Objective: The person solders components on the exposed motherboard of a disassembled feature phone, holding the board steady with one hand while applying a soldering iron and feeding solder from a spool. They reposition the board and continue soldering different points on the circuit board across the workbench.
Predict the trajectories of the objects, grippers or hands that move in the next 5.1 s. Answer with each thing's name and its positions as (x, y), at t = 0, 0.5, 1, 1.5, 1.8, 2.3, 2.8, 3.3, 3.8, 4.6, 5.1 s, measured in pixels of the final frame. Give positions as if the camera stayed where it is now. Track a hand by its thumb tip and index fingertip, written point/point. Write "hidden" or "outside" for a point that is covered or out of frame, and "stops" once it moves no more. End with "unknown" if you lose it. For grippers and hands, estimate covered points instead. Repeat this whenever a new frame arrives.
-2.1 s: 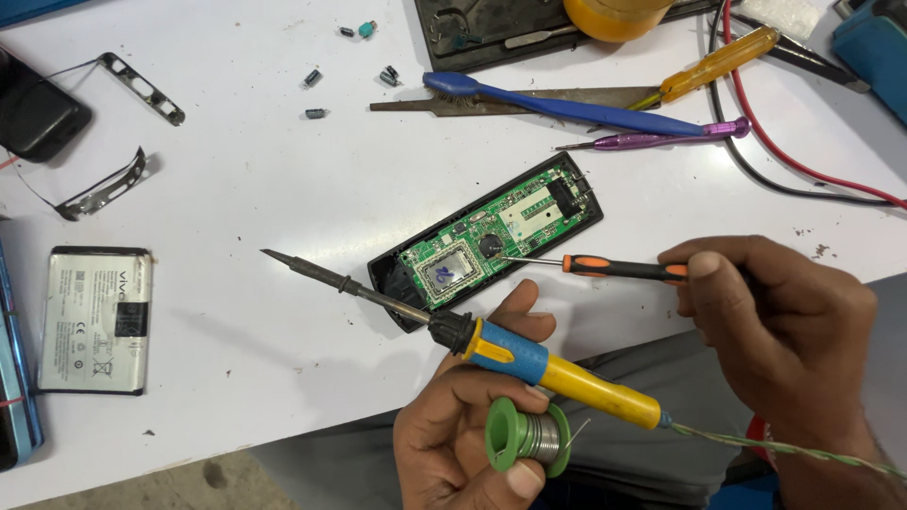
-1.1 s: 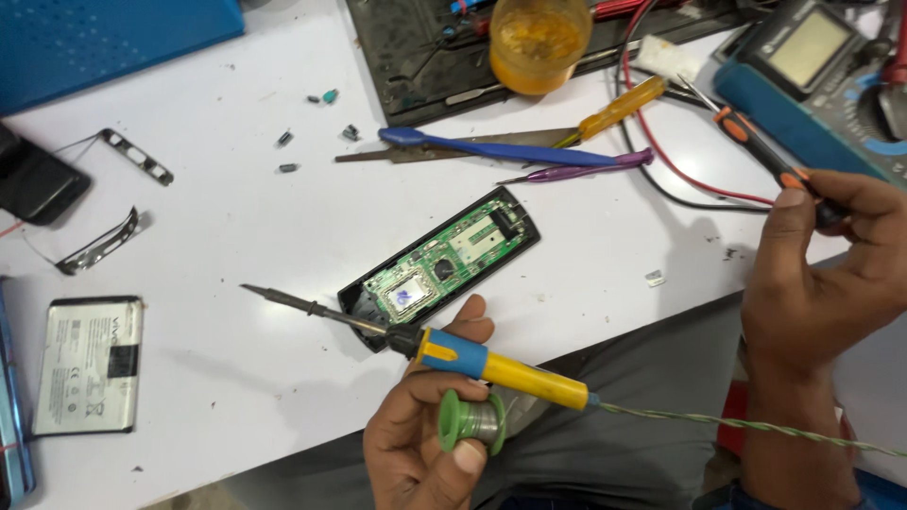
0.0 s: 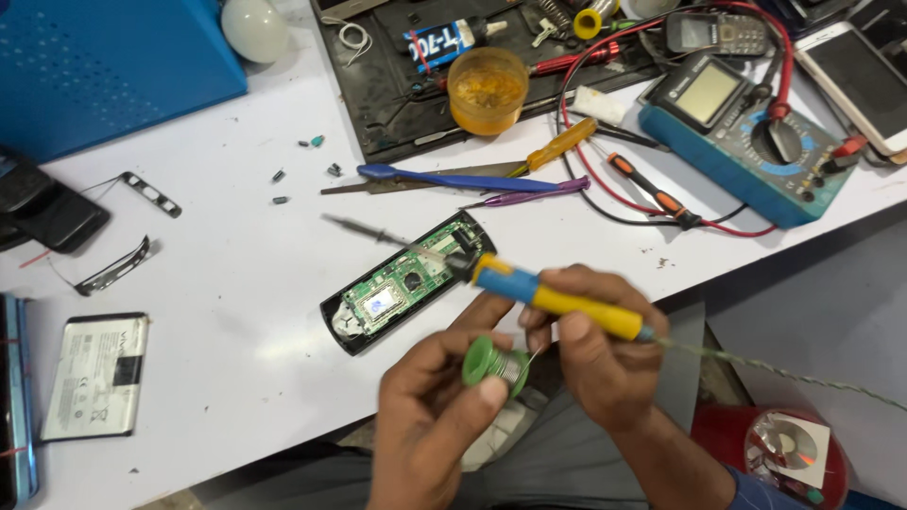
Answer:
yellow and blue soldering iron: (499, 276) (599, 220) (624, 214) (595, 199) (603, 197) (631, 209) (641, 210) (645, 215) (639, 223) (624, 222) (624, 222)
green solder spool: (495, 367) (287, 274) (292, 269) (295, 234) (324, 168) (368, 219) (380, 236) (379, 235) (389, 255) (393, 263) (391, 264)
left hand: (493, 388)/(501, 345) (301, 283)/(279, 270) (301, 286)/(282, 263) (315, 246)/(303, 223) (340, 190)/(335, 170) (377, 244)/(378, 208) (389, 265)/(391, 226) (388, 263)/(389, 227) (394, 283)/(402, 245) (398, 290)/(407, 252) (396, 292)/(406, 251)
right hand: (577, 318)/(563, 273) (677, 227)/(638, 216) (691, 195)/(641, 202) (635, 197)/(607, 195) (653, 184)/(613, 187) (672, 212)/(635, 200) (692, 201)/(642, 195) (685, 205)/(643, 222) (691, 200)/(642, 244) (677, 197)/(629, 242) (678, 198)/(630, 241)

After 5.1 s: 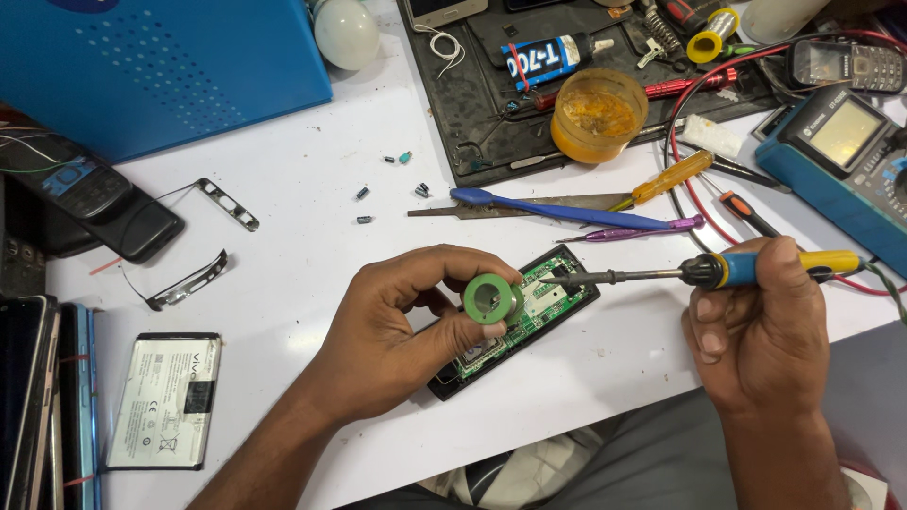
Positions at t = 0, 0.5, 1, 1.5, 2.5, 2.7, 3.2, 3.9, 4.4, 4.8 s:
yellow and blue soldering iron: (728, 269) (729, 271) (732, 274) (729, 270) (724, 267) (720, 269) (731, 246) (733, 269) stops
green solder spool: (490, 300) (489, 302) (490, 299) (490, 301) (489, 301) (488, 301) (469, 276) (477, 284) stops
left hand: (495, 332)/(506, 287) (492, 333)/(506, 288) (491, 330)/(503, 285) (492, 334)/(506, 289) (491, 332)/(504, 288) (489, 331)/(500, 287) (478, 294)/(483, 257) (479, 301)/(489, 255) stops
right hand: (799, 251)/(734, 291) (798, 250)/(731, 292) (799, 252)/(729, 291) (798, 249)/(733, 289) (792, 248)/(727, 285) (789, 248)/(726, 286) (769, 260)/(738, 231) (777, 268)/(726, 290) (775, 267)/(718, 278) (775, 269)/(721, 283)

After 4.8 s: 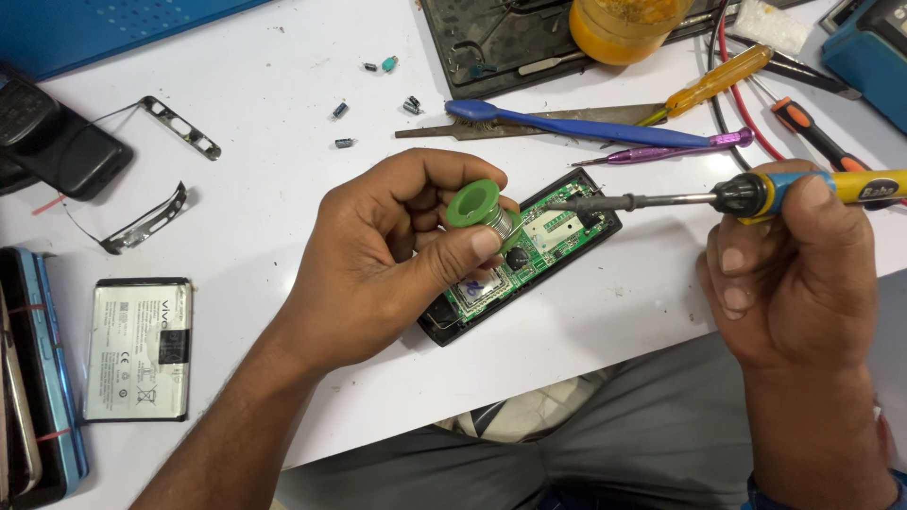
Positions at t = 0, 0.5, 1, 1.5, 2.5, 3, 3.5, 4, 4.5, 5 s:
yellow and blue soldering iron: (774, 193) (773, 192) (778, 194) (782, 196) (804, 178) (787, 176) (792, 171) (785, 185) (736, 197) (724, 215)
green solder spool: (482, 214) (481, 211) (483, 214) (478, 203) (412, 121) (392, 108) (252, 35) (441, 152) (457, 160) (455, 162)
blue toothbrush: (575, 127) (575, 127) (575, 127) (575, 127) (575, 127) (553, 78) outside outside stops
left hand: (484, 235)/(492, 181) (483, 232)/(492, 176) (486, 236)/(494, 181) (487, 229)/(484, 182) (433, 144)/(430, 104) (437, 109)/(424, 95) (303, 36)/outside (477, 169)/(449, 170) (494, 183)/(470, 181) (496, 188)/(470, 184)

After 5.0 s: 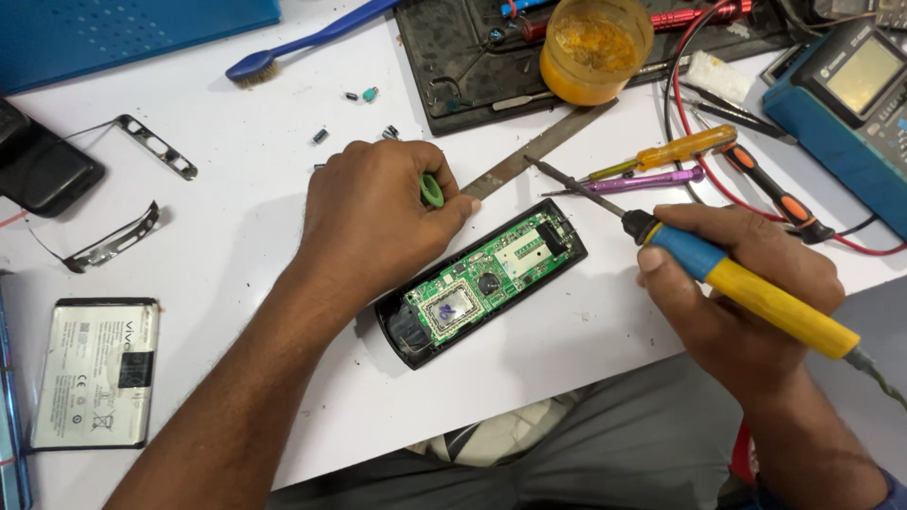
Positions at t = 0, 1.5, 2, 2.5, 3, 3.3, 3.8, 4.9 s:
yellow and blue soldering iron: (680, 248) (718, 207) (685, 248) (712, 218) (681, 244) (699, 224) (703, 221) (707, 220)

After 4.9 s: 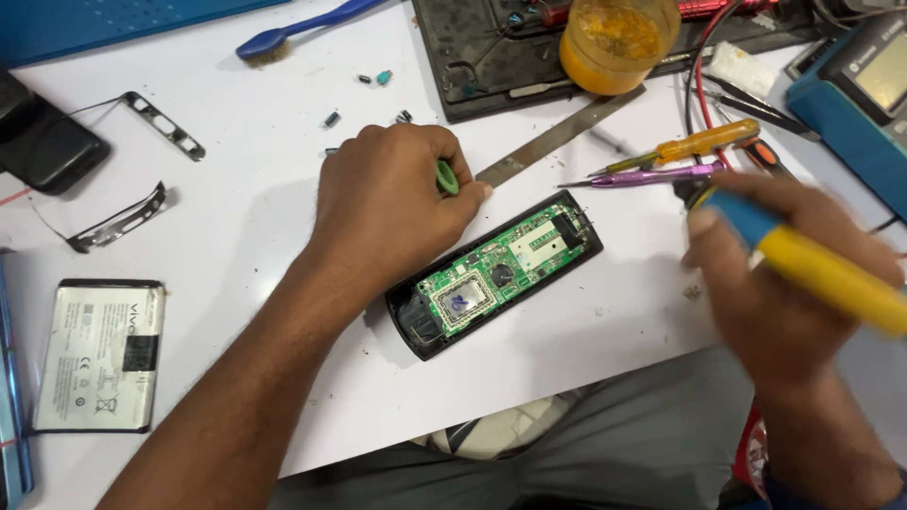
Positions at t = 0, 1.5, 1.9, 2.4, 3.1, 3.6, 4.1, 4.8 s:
yellow and blue soldering iron: (731, 211) (819, 183) (831, 209) (812, 213) (777, 215) (790, 209) (804, 39) (772, 46)
green solder spool: (446, 177) (447, 176) (416, 111) (492, 141) (523, 196) (520, 192) (502, 170) (501, 178)
flat metal file: (519, 159) (523, 155) (542, 146) stops
left hand: (478, 201)/(452, 197) (482, 195)/(458, 191) (424, 145)/(447, 92) (502, 183)/(506, 134) (520, 234)/(536, 179) (517, 228)/(532, 174) (509, 208)/(515, 159) (504, 215)/(512, 169)
right hand: (678, 220)/(709, 185) (866, 171)/(809, 195) (891, 180)/(804, 225) (869, 190)/(785, 235) (849, 199)/(766, 235) (867, 196)/(786, 233) (787, 63)/(778, 58) (746, 57)/(749, 60)

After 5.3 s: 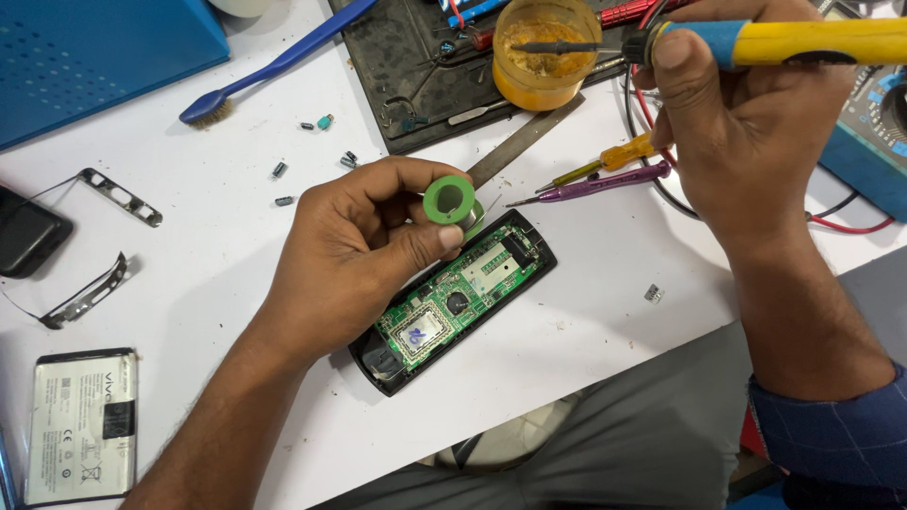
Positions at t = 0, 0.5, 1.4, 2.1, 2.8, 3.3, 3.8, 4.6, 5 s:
yellow and blue soldering iron: (700, 44) (819, 56) (703, 184) (698, 186) (708, 195) (711, 197) (706, 195) stops
green solder spool: (452, 203) (442, 182) (439, 209) stops
left hand: (459, 238)/(463, 192) (446, 211)/(447, 139) (453, 223)/(450, 182) stops
right hand: (678, 62)/(682, 55) (864, 85)/(811, 67) (745, 170)/(699, 216) (743, 171)/(693, 224) (747, 194)/(688, 197) (747, 200)/(695, 193) (740, 196)/(690, 193) (739, 194)/(682, 191) (740, 192)/(682, 192)

